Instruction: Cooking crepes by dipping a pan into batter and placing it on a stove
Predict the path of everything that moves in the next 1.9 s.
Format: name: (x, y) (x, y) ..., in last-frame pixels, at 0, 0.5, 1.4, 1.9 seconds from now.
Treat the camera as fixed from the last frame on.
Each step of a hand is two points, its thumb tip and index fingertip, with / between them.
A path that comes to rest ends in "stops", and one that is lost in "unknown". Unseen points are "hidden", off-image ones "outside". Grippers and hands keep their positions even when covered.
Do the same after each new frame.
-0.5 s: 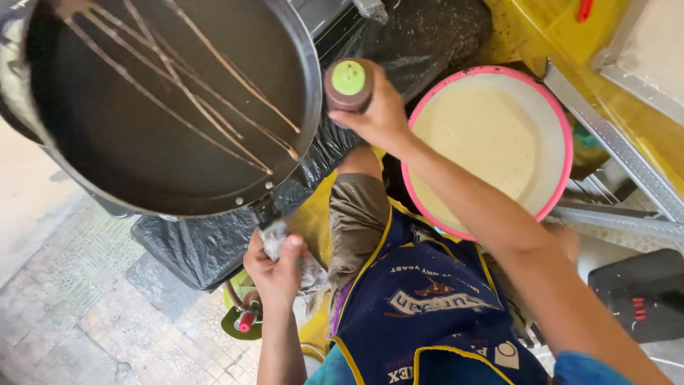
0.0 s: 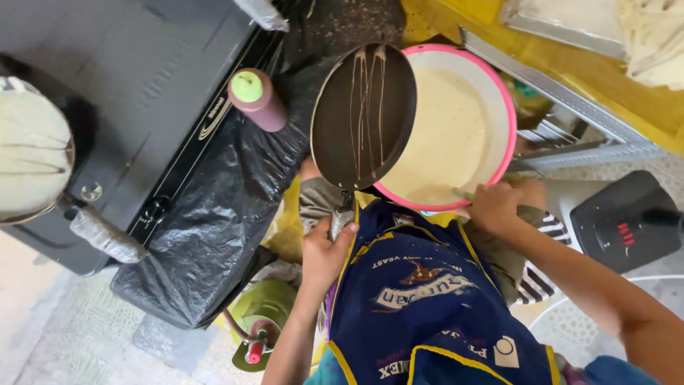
black crepe pan with wrapped handle: (363, 118) (411, 119) (401, 96) (435, 83)
ladle with green handle: (463, 194) (529, 145) (494, 95) (489, 134)
left hand: (357, 226)/(343, 230) (375, 192)/(358, 189) (368, 158)/(374, 178) (412, 170)/(417, 182)
right hand: (475, 203)/(484, 184) (577, 163)/(582, 164) (554, 159)/(557, 126) (561, 201)/(556, 169)

